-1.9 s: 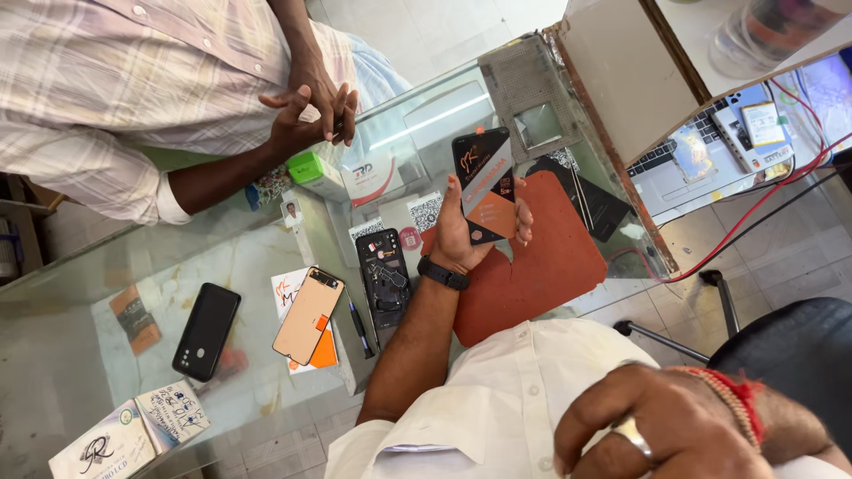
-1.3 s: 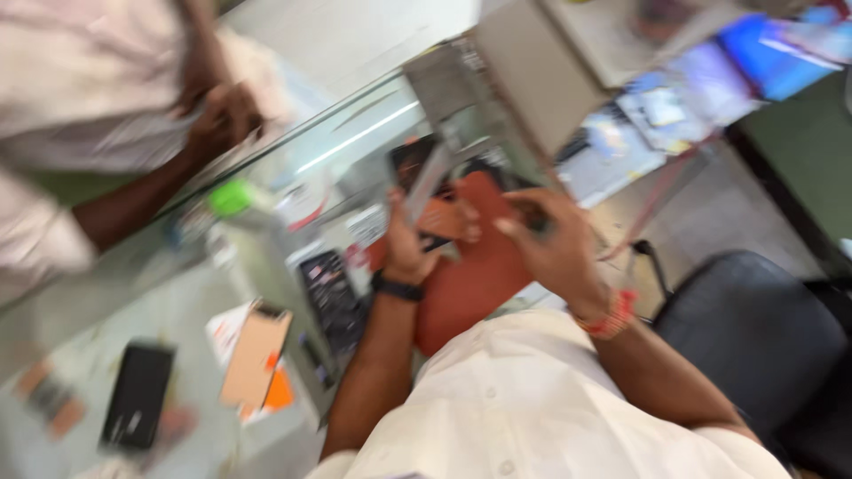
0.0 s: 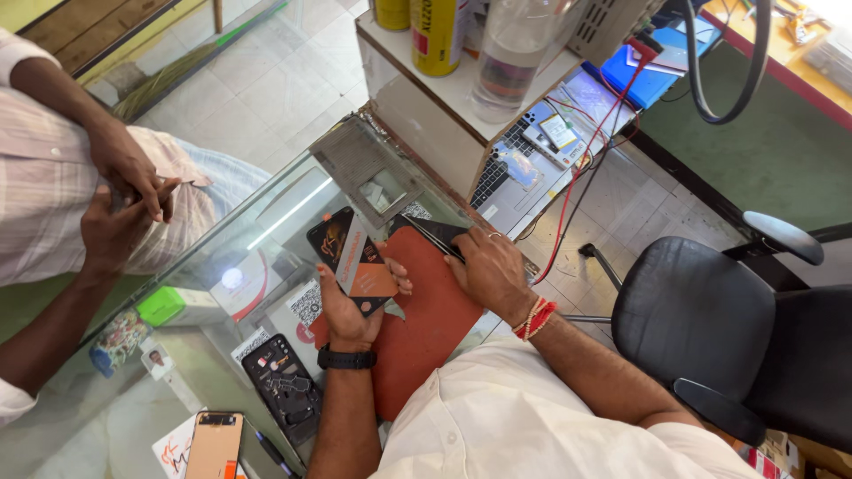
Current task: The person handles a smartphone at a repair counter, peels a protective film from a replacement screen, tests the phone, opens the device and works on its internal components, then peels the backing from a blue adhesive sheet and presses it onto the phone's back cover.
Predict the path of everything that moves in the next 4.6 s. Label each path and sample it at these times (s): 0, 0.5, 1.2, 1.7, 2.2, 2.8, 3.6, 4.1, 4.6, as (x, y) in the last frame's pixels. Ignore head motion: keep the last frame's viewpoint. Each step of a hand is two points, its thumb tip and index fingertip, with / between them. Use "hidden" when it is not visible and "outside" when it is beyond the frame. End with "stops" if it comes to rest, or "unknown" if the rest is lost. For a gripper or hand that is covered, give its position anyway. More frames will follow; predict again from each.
black smartphone with replacement screen: (353, 261) (346, 256) (334, 244) (335, 228) (329, 216) (328, 211) (340, 213) (347, 214) (346, 213)
printed orange and clear protective film: (353, 261) (346, 256) (334, 244) (335, 228) (329, 216) (328, 211) (340, 213) (347, 214) (346, 213)
left hand: (312, 265)/(380, 247) (308, 258)/(372, 241) (297, 248)/(359, 231) (296, 234)/(365, 213) (285, 222)/(359, 202) (282, 221)/(362, 194) (292, 220)/(371, 198) (300, 216)/(377, 200) (300, 213)/(374, 197)
right hand: (448, 259)/(456, 250) (446, 252)/(454, 249) (418, 268)/(430, 271) (412, 259)/(416, 254) (385, 260)/(393, 252) (395, 238)/(405, 215) (385, 247)/(394, 233) (387, 250)/(399, 235) (393, 244)/(401, 223)

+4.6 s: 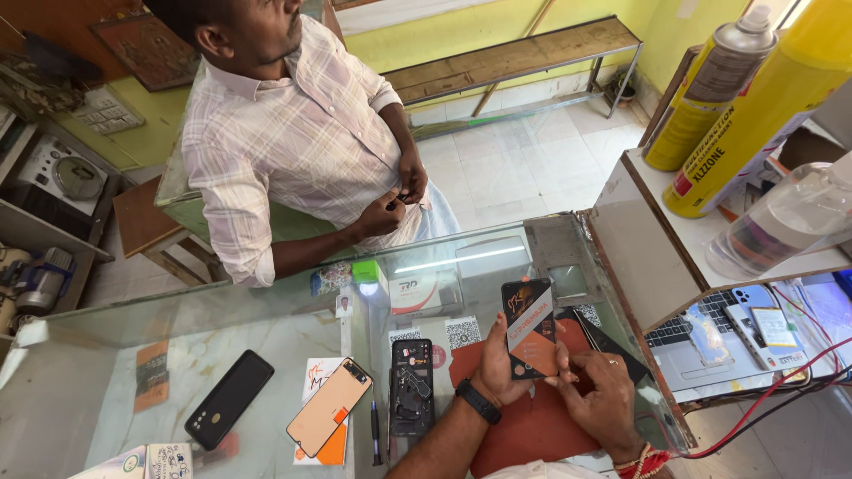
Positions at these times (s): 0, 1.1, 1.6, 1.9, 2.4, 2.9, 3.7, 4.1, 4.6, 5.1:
black smartphone with replacement screen: (530, 329) (526, 320) (526, 317) (526, 319) (524, 317) (506, 313) (519, 312) stops
printed orange and clear protective film: (530, 329) (526, 320) (526, 317) (526, 319) (524, 317) (506, 313) (519, 312) stops
left hand: (494, 307)/(560, 330) (498, 309)/(553, 320) (493, 308)/(551, 319) (494, 308)/(553, 321) (491, 308)/(555, 320) (474, 303)/(529, 308) (476, 303)/(550, 315) (482, 303)/(543, 302) (481, 305)/(554, 318) (485, 304)/(557, 321)
right hand: (551, 378)/(570, 365) (553, 379)/(571, 380) (553, 380)/(572, 381) (550, 383)/(572, 386) (551, 381)/(568, 381) (549, 381)/(561, 374) (537, 393)/(556, 375) (511, 403)/(517, 361) (549, 387)/(580, 337) (551, 384)/(568, 334)

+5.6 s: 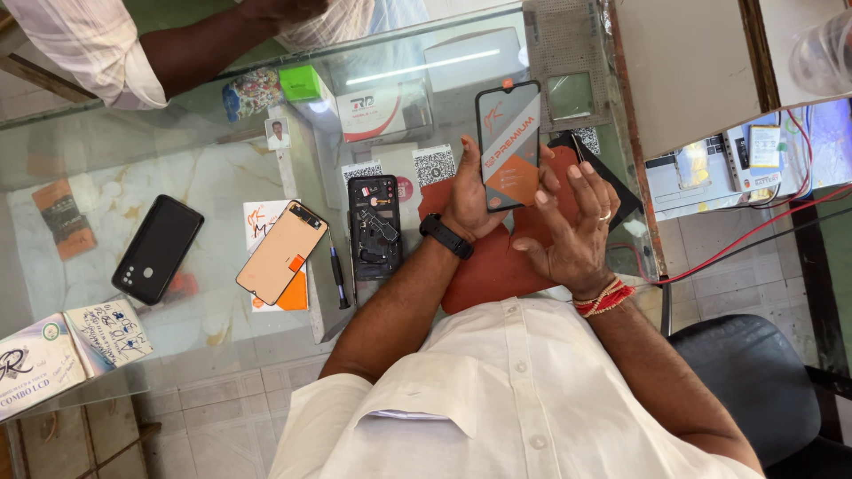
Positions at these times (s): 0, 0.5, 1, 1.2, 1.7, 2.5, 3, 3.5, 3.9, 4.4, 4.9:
left hand: (458, 137)/(546, 151) (459, 136)/(544, 148) (461, 135)/(530, 130) (464, 134)/(533, 130) (464, 136)/(532, 133) (455, 133)/(540, 144) (456, 132)/(540, 147) (457, 132)/(543, 149) (475, 131)/(547, 157) (475, 136)/(544, 137) (476, 136)/(547, 141)
right hand: (511, 244)/(538, 190) (515, 241)/(545, 185) (515, 239)/(542, 188) (516, 239)/(543, 189) (517, 239)/(544, 191) (497, 253)/(513, 209) (515, 235)/(543, 193) (513, 237)/(533, 200) (507, 252)/(520, 194) (515, 255)/(535, 182) (526, 255)/(549, 187)

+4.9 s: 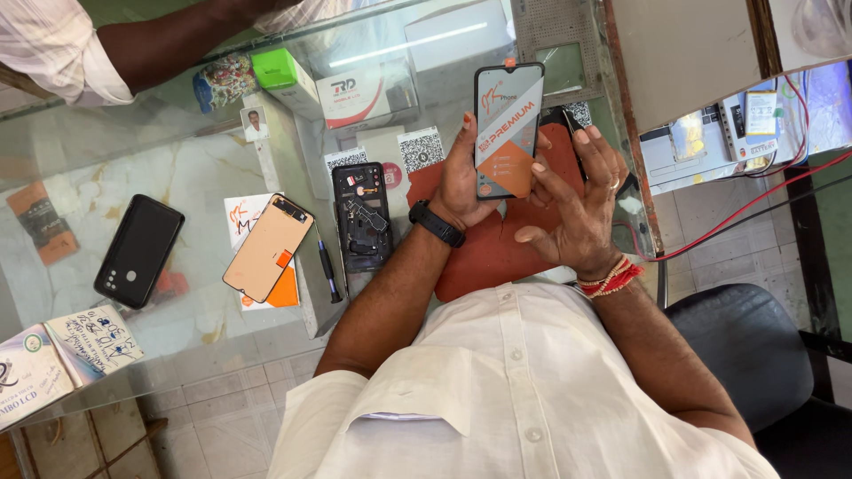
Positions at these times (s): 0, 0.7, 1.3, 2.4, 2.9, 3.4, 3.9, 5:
black smartphone with replacement screen: (507, 132) (497, 125) (498, 123) (506, 127) (528, 144) (526, 146) (517, 135) (496, 114)
printed orange and clear protective film: (507, 132) (497, 125) (498, 123) (506, 127) (528, 144) (527, 146) (518, 147) (510, 198)
left hand: (459, 114)/(534, 116) (448, 111)/(536, 133) (450, 109)/(539, 131) (462, 106)/(538, 117) (488, 122)/(554, 157) (491, 121)/(554, 161) (477, 111)/(546, 137) (451, 108)/(534, 126)
right hand: (516, 238)/(537, 166) (510, 245)/(521, 195) (508, 235)/(519, 185) (505, 196)/(532, 181) (562, 93)/(566, 61) (550, 84)/(555, 78) (536, 107)/(540, 105) (528, 244)/(527, 247)

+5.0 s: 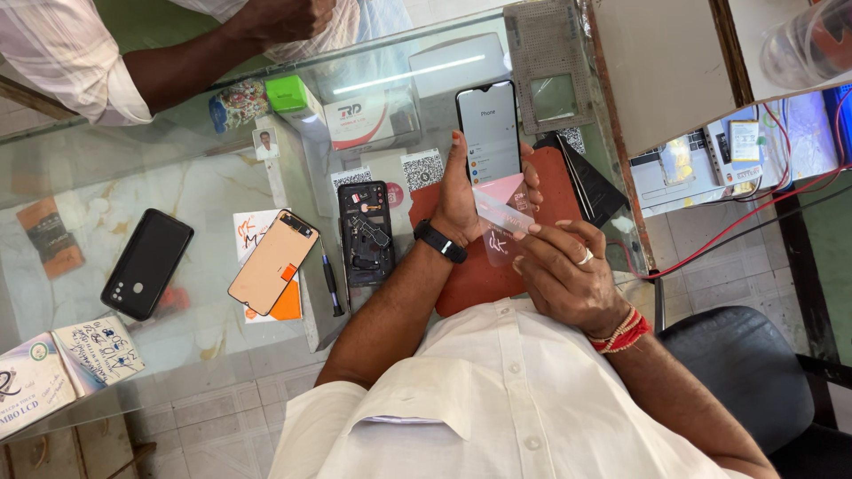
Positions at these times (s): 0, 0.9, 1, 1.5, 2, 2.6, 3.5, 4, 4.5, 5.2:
black smartphone with replacement screen: (490, 140) (482, 139) (482, 139) (485, 141) (514, 160) (516, 165) (520, 165) (521, 166) (516, 163) (510, 162)
printed orange and clear protective film: (503, 218) (509, 234) (511, 235) (509, 240) (500, 241) (504, 246) stops
left hand: (448, 133)/(525, 151) (442, 131)/(519, 147) (442, 132)/(519, 147) (443, 134)/(522, 150) (471, 150)/(545, 177) (473, 157)/(545, 177) (478, 155)/(547, 176) (480, 154)/(546, 178) (474, 154)/(544, 177) (474, 146)/(535, 147)
right hand: (520, 262)/(519, 264) (528, 276)/(534, 281) (532, 277)/(540, 285) (523, 283)/(530, 285) (506, 297)/(532, 278) (490, 283)/(510, 241) (484, 267)/(504, 248) (486, 265)/(508, 249) (508, 252)/(536, 248) (491, 235)/(503, 168)

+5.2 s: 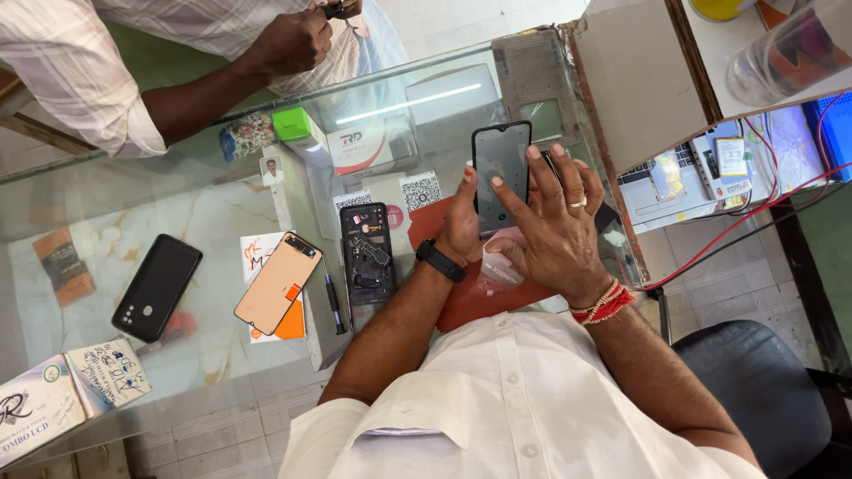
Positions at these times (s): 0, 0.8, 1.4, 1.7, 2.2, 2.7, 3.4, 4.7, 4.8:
left hand: (467, 163)/(525, 163) (464, 167)/(514, 164) (463, 167)/(522, 172) (463, 168)/(519, 171) (462, 167)/(509, 162) (460, 168)/(520, 172) (461, 167)/(523, 174) (458, 164)/(526, 182) (460, 164)/(525, 181)
right hand: (485, 246)/(495, 182) (506, 238)/(527, 178) (488, 253)/(505, 195) (504, 247)/(521, 188) (480, 266)/(492, 208) (504, 256)/(522, 198) (502, 260)/(518, 206) (502, 268)/(515, 220) (502, 268)/(515, 220)

